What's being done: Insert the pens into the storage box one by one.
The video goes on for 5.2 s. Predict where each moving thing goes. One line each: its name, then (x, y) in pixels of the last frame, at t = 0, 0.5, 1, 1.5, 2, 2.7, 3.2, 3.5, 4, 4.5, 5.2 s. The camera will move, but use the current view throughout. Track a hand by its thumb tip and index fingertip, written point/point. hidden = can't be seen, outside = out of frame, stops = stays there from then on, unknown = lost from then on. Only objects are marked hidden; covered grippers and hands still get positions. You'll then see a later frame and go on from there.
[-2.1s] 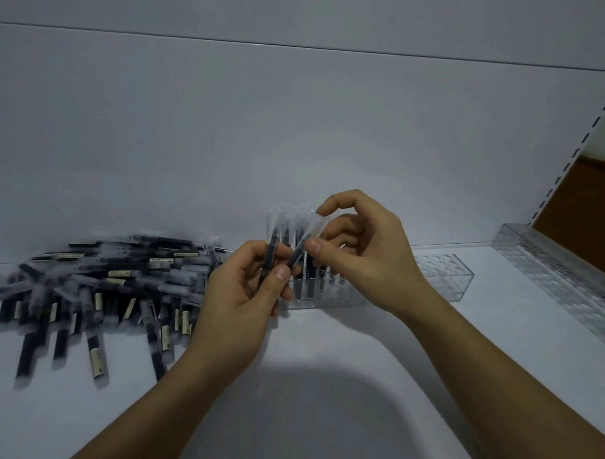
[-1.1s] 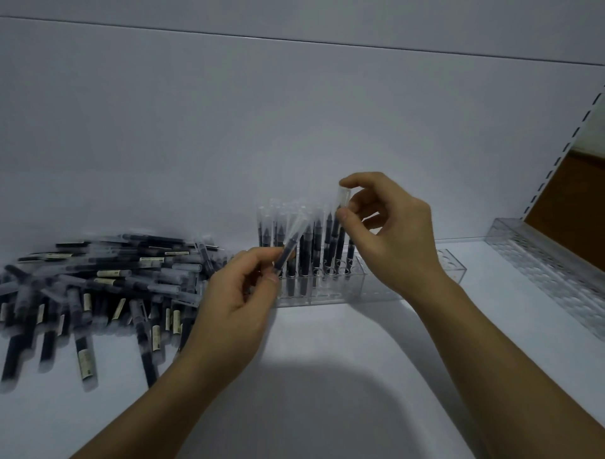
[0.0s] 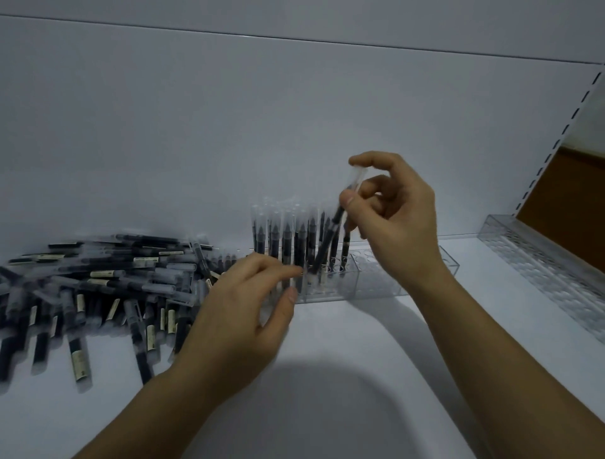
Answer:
black pen with clear cap: (336, 221) (342, 225) (333, 244) hidden hidden hidden hidden hidden hidden hidden hidden
bunch of black pens: hidden hidden hidden hidden hidden (158, 264) (135, 247) (117, 186) (183, 193) (251, 230) (162, 214)
left hand: (291, 287)/(301, 267) (302, 322)/(309, 282) (306, 325)/(311, 280) (189, 303)/(203, 273) (120, 310)/(160, 241) (130, 274)/(161, 250) (134, 243)/(142, 229) (144, 177)/(125, 197) (226, 150)/(220, 171) (290, 201)/(282, 211) (161, 144)/(171, 159)
right hand: (347, 193)/(354, 166) (345, 201)/(348, 174) (337, 221)/(336, 195) (271, 269)/(263, 244) (238, 308)/(222, 290) (236, 308)/(220, 294) (239, 301)/(222, 294) (240, 300)/(222, 290) (306, 229)/(302, 229) (313, 224)/(310, 221) (258, 311)/(246, 281)

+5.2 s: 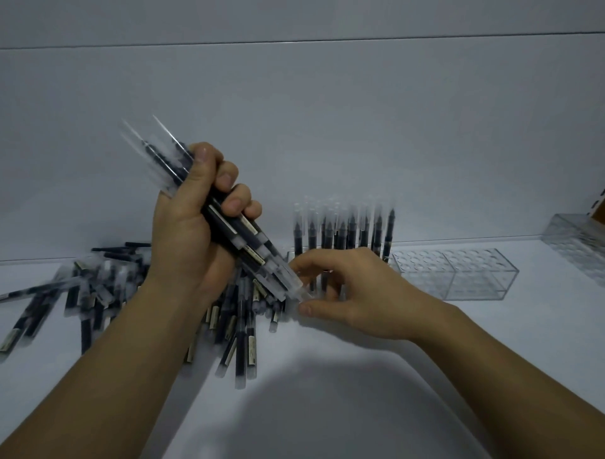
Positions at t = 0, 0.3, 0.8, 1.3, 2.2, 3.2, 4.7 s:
bunch of black pens: (214, 212) (215, 217) (298, 262) (310, 271) (309, 265) (302, 259) (300, 263)
black pen with clear cap: hidden (315, 254) (426, 199) (416, 210) (393, 236) hidden hidden
black pen with clear cap: hidden hidden hidden hidden (348, 236) (368, 218) (379, 240)
left hand: (213, 148)/(222, 162) (217, 164)/(223, 182) (330, 241)/(339, 242) (334, 268)/(337, 267) (332, 270)/(335, 262) (329, 261)/(335, 261) (326, 262)/(323, 251)
right hand: (298, 306)/(287, 277) (340, 261)/(330, 255) (440, 165)/(425, 177) (426, 173)/(413, 182) (384, 224)/(396, 197) (383, 196)/(398, 160) (382, 195)/(395, 183)

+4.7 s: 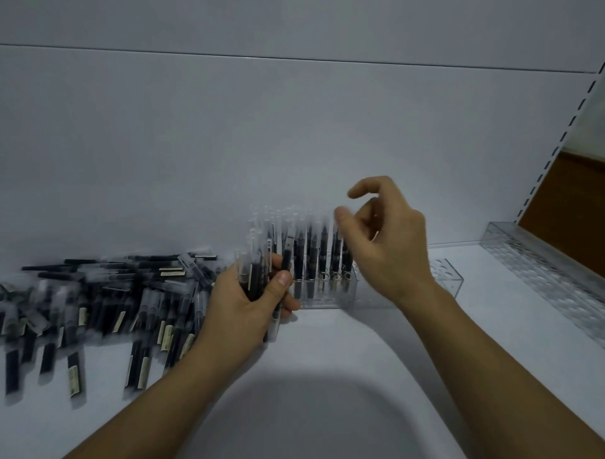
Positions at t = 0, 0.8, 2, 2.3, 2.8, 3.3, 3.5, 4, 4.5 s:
bunch of black pens: (260, 276) (262, 279) (273, 275) (272, 272) (272, 276) (271, 277) stops
black pen with clear cap: (285, 270) (293, 272) (356, 194) (355, 192) (336, 216) (327, 236) (325, 243) (325, 251) hidden
black pen with clear cap: hidden hidden hidden hidden hidden (298, 266) (299, 267) (297, 268) (315, 256)
left hand: (286, 274)/(283, 263) (292, 277)/(289, 265) (295, 279)/(292, 270) (297, 279)/(294, 268) (293, 278)/(292, 268) (298, 281)/(298, 271) (298, 280)/(299, 269) (291, 280)/(292, 273) (289, 278)/(294, 267)
right hand: (339, 208)/(350, 197) (330, 215)/(333, 214) (342, 222)/(377, 152) (338, 225)/(378, 153) (328, 237)/(346, 172) (319, 238)/(333, 194) (314, 242)/(326, 205) (324, 232)/(330, 210) (323, 230)/(321, 207)

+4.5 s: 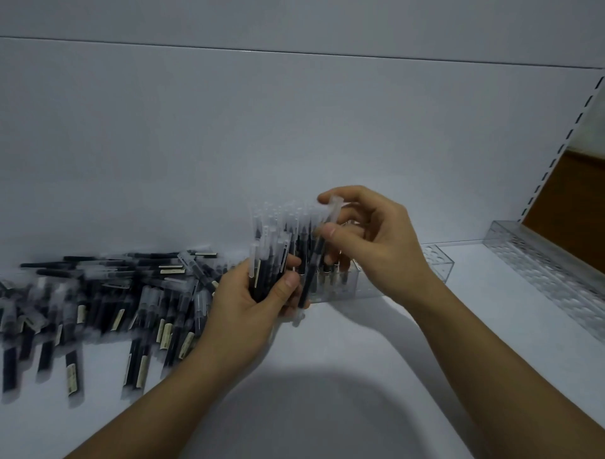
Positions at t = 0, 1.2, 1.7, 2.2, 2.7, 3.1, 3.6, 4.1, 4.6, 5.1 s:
bunch of black pens: (268, 273) (269, 276) (263, 274) (263, 273) (258, 269) (290, 301) (297, 306) (296, 301) (280, 277) (271, 271)
black pen with clear cap: (317, 254) (347, 234) (342, 246) (339, 260) hidden hidden hidden hidden hidden hidden
black pen with clear cap: hidden (298, 278) (294, 276) (294, 274) (359, 211) (373, 175) (371, 200) (352, 225) (346, 247) (345, 251)
left hand: (290, 276)/(295, 265) (291, 281)/(298, 268) (285, 278)/(292, 265) (285, 276)/(292, 262) (278, 267)/(291, 262) (295, 304)/(320, 266) (287, 309)/(304, 256) (281, 305)/(296, 256) (297, 277)/(313, 252) (291, 276)/(302, 261)
right hand: (325, 228)/(323, 204) (348, 213)/(355, 180) (343, 224)/(349, 201) (330, 226)/(330, 208) (389, 182)/(396, 192) (375, 202)/(379, 172) (356, 229)/(389, 152) (342, 240)/(356, 180) (337, 235)/(348, 213) (337, 233)/(344, 210)

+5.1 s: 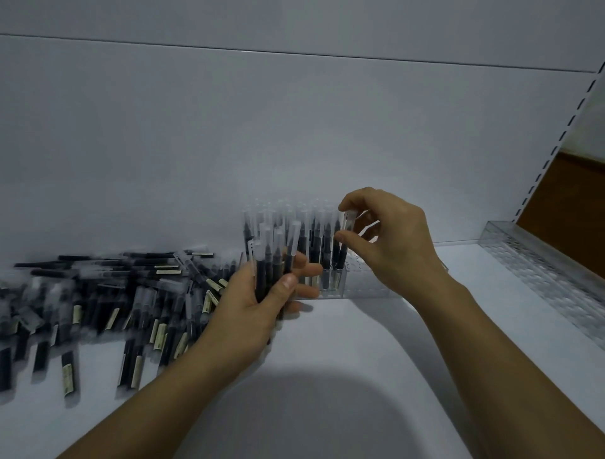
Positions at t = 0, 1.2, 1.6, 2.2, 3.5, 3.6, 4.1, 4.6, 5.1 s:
bunch of black pens: (268, 271) (268, 273) (273, 271) (280, 274) (272, 271) (273, 273) (274, 274) (286, 280) (288, 283)
black pen with clear cap: (289, 260) (312, 258) (379, 215) (369, 215) hidden hidden (350, 235) stops
black pen with clear cap: hidden hidden hidden (313, 259) (307, 254) (310, 255) (377, 216) (392, 212) (365, 231)
black pen with clear cap: hidden hidden hidden hidden hidden hidden (300, 259) (316, 266) (320, 267)
left hand: (288, 276)/(300, 261) (292, 275)/(302, 260) (293, 289)/(298, 282) (292, 283)/(304, 270) (286, 275)/(296, 267) (289, 275)/(299, 266) (293, 274)/(297, 274) (296, 290)/(310, 279) (302, 289)/(314, 278)
right hand: (334, 233)/(342, 210) (321, 238)/(321, 210) (395, 192)/(394, 171) (379, 196)/(384, 168) (306, 242)/(318, 209) (310, 241)/(321, 206) (393, 188)/(405, 166) (400, 191)/(415, 170) (363, 214)/(363, 190)

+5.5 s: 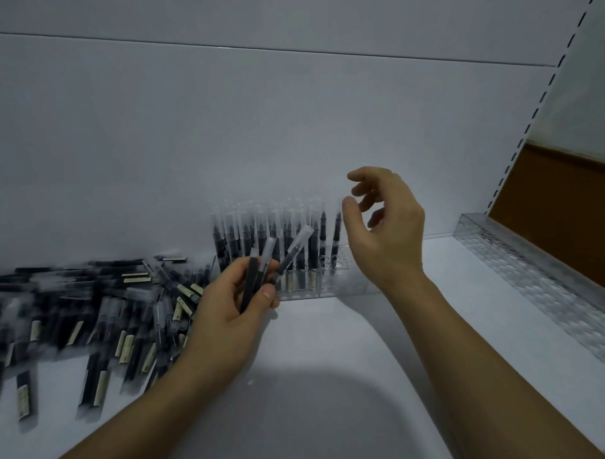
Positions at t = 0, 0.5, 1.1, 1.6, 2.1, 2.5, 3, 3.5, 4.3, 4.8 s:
black pen with clear cap: (286, 262) (284, 251) (358, 211) (364, 206) (351, 223) (347, 235) stops
black pen with clear cap: hidden hidden hidden (276, 265) (277, 265) (279, 265) (275, 256) (340, 218) (378, 207) (362, 225)
black pen with clear cap: hidden hidden hidden (252, 286) (251, 286) (250, 283) (247, 278) (251, 271) (273, 294) (265, 294)
left hand: (271, 287)/(281, 269) (266, 278)/(276, 257) (269, 286)/(281, 288) (266, 286)/(275, 281) (265, 287)/(271, 280) (264, 285)/(276, 270) (262, 278)/(274, 263) (253, 281)/(279, 255) (277, 296)/(282, 280) (272, 279)/(272, 255)
right hand: (349, 199)/(350, 179) (291, 232)/(300, 214) (378, 186)/(382, 162) (374, 186)/(380, 160) (352, 204)/(355, 182) (348, 210)/(354, 181) (282, 244)/(295, 208) (361, 192)/(370, 172) (388, 185)/(396, 163) (366, 202)/(368, 182)

